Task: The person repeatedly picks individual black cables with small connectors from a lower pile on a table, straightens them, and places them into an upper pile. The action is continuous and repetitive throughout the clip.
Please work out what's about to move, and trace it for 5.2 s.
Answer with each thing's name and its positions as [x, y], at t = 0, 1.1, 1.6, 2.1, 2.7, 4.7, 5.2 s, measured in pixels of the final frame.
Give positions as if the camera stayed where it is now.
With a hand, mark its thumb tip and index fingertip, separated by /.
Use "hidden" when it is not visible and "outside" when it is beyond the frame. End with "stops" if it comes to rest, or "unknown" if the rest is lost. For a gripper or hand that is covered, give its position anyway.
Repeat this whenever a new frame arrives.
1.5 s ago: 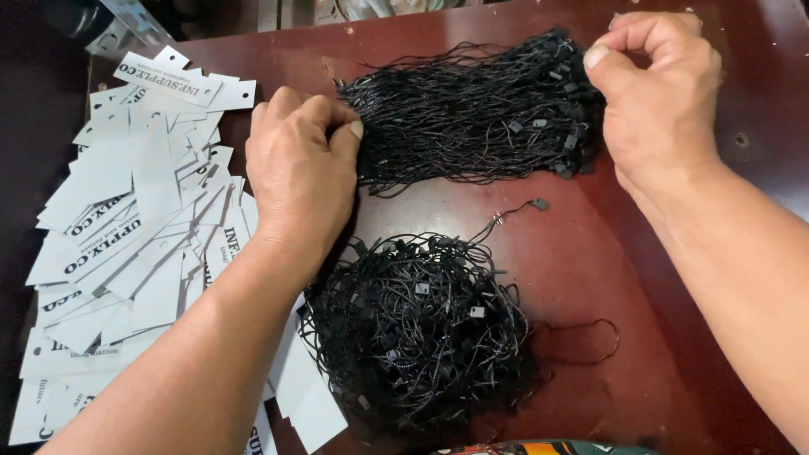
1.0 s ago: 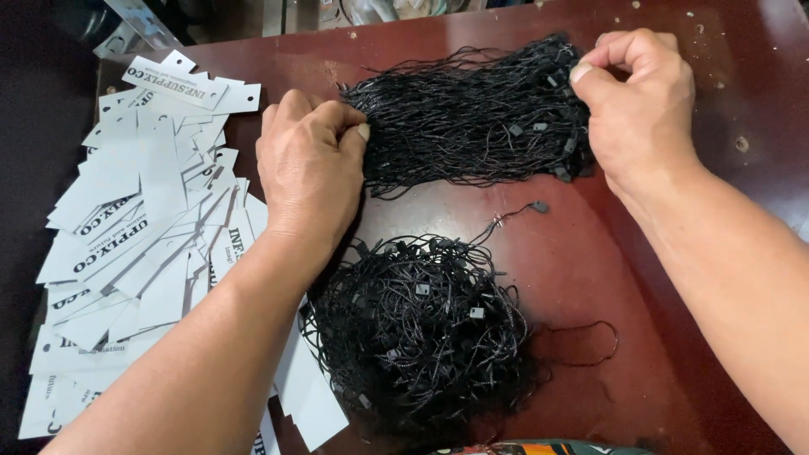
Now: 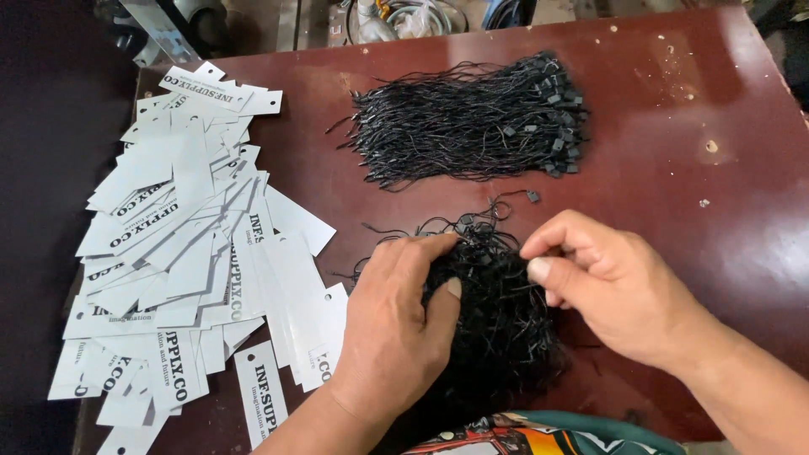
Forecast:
black cable with small connector: [496, 278] [540, 242] [566, 244] [504, 150] [485, 84] hidden hidden
black cable with small connector: hidden hidden hidden hidden hidden [592, 284] [535, 152]
left hand: [450, 285]/[452, 241] [519, 266]/[521, 267] [577, 282]/[545, 189] [387, 190]/[399, 209] [382, 104]/[382, 109] [616, 363]/[544, 196] [407, 194]/[419, 219]
right hand: [535, 268]/[530, 262] [559, 224]/[560, 209] [698, 177]/[710, 136] [629, 97]/[643, 84] [584, 65]/[605, 63] [681, 272]/[661, 249] [675, 108]/[674, 101]

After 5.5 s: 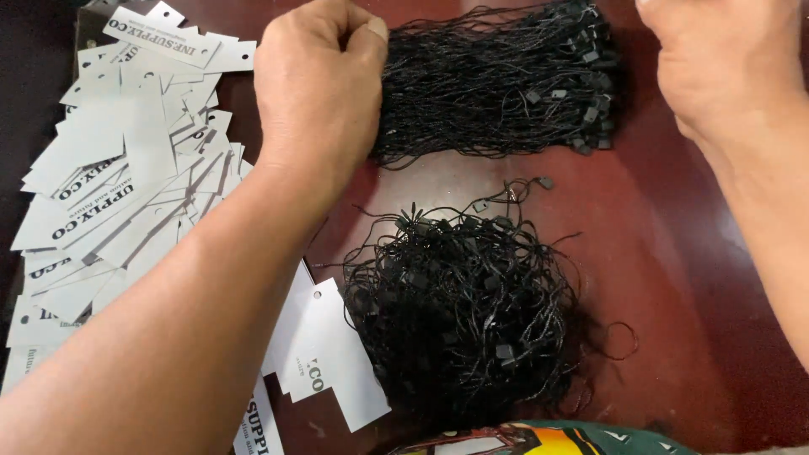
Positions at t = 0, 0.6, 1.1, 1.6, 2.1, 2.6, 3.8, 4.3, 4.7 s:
black cable with small connector: hidden hidden hidden [600, 322] [612, 275] [555, 257] [643, 198] [517, 35] [496, 38]
left hand: [369, 27]/[379, 60] [382, 123]/[363, 72] [412, 286]/[434, 263] [478, 326]/[444, 234] [460, 314]/[466, 322] [436, 283]/[445, 303] [475, 310]/[470, 318] [360, 38]/[354, 52] [363, 57]/[352, 67]

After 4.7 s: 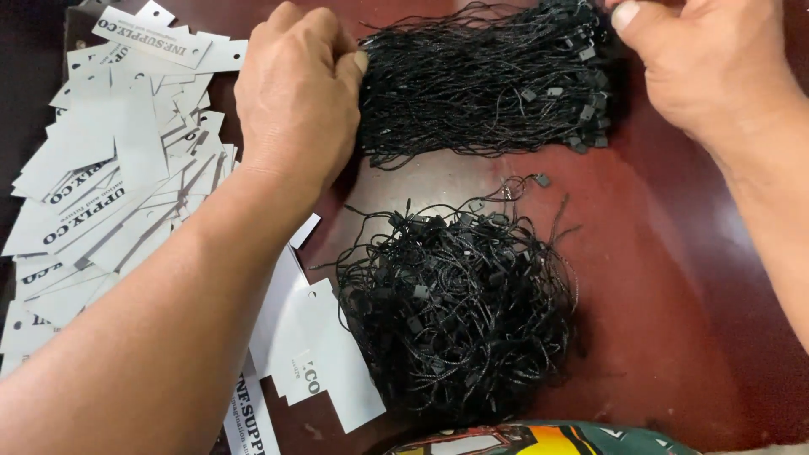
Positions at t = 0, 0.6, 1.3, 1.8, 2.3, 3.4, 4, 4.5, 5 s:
black cable with small connector: hidden hidden [587, 297] [594, 342] [669, 268] [492, 42] hidden hidden hidden
black cable with small connector: hidden hidden hidden hidden hidden hidden [541, 341] [611, 335] [721, 298]
left hand: [354, 55]/[343, 65] [377, 185]/[371, 133] [475, 297]/[477, 267] [549, 345]/[530, 265] [539, 344]/[521, 272] [370, 72]/[362, 80] [496, 313]/[484, 306] [559, 367]/[518, 270] [546, 338]/[548, 357]

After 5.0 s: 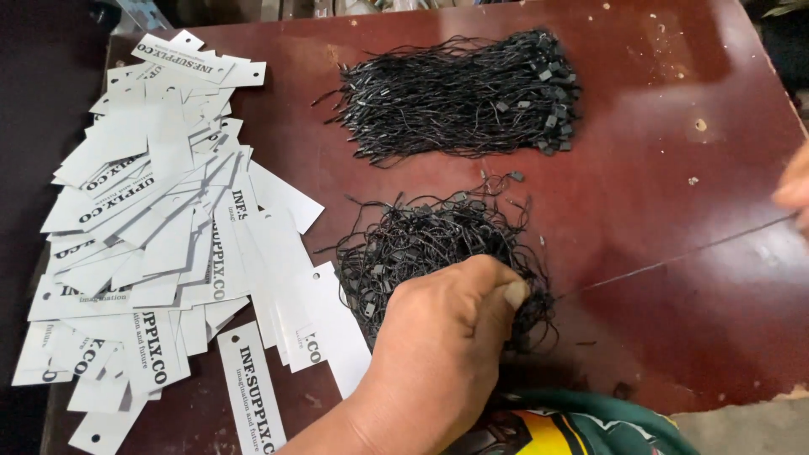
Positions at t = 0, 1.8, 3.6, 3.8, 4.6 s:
black cable with small connector: [664, 262] [571, 156] [463, 53] hidden hidden
left hand: [515, 286]/[519, 307] [419, 196]/[423, 215] [361, 63]/[364, 66] [357, 74]/[355, 60] [494, 283]/[482, 262]
right hand: [765, 215]/[740, 211] [689, 119]/[692, 97] unknown

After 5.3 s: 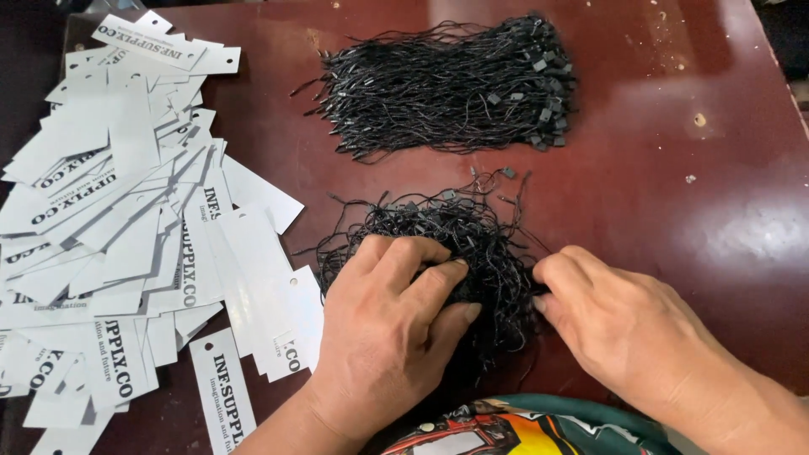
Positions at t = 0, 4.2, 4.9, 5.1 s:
black cable with small connector: [525, 289] [460, 43] hidden hidden
black cable with small connector: hidden hidden [523, 316] [542, 299]
left hand: [474, 293]/[464, 269] [310, 52]/[313, 52] [464, 262]/[454, 235] [487, 270]/[465, 221]

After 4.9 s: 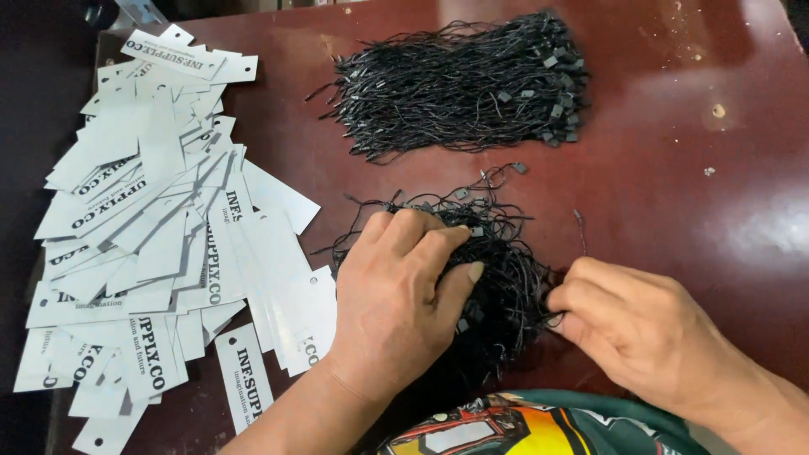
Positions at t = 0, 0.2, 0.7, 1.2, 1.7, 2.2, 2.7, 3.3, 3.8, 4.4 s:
black cable with small connector: [537, 312] [556, 296] [604, 309] [553, 260] [515, 235] [491, 194] [465, 146] [488, 241] [468, 170] [455, 229]
left hand: [477, 259]/[467, 232] [499, 267]/[478, 218] [507, 320]/[500, 327] [436, 280]/[438, 296] [460, 224]/[450, 242] [364, 189]/[363, 212] [367, 152]/[367, 161] [458, 261]/[463, 264] [383, 152]/[379, 160] [391, 226]/[392, 231]
right hand: [556, 316]/[559, 313] [607, 296]/[587, 284] [712, 313]/[671, 298] [680, 256]/[647, 245] [581, 254]/[568, 263] [617, 189]/[599, 180] [560, 154]/[537, 138] [541, 267]/[521, 271] [568, 173]/[553, 172] [536, 253]/[519, 257]

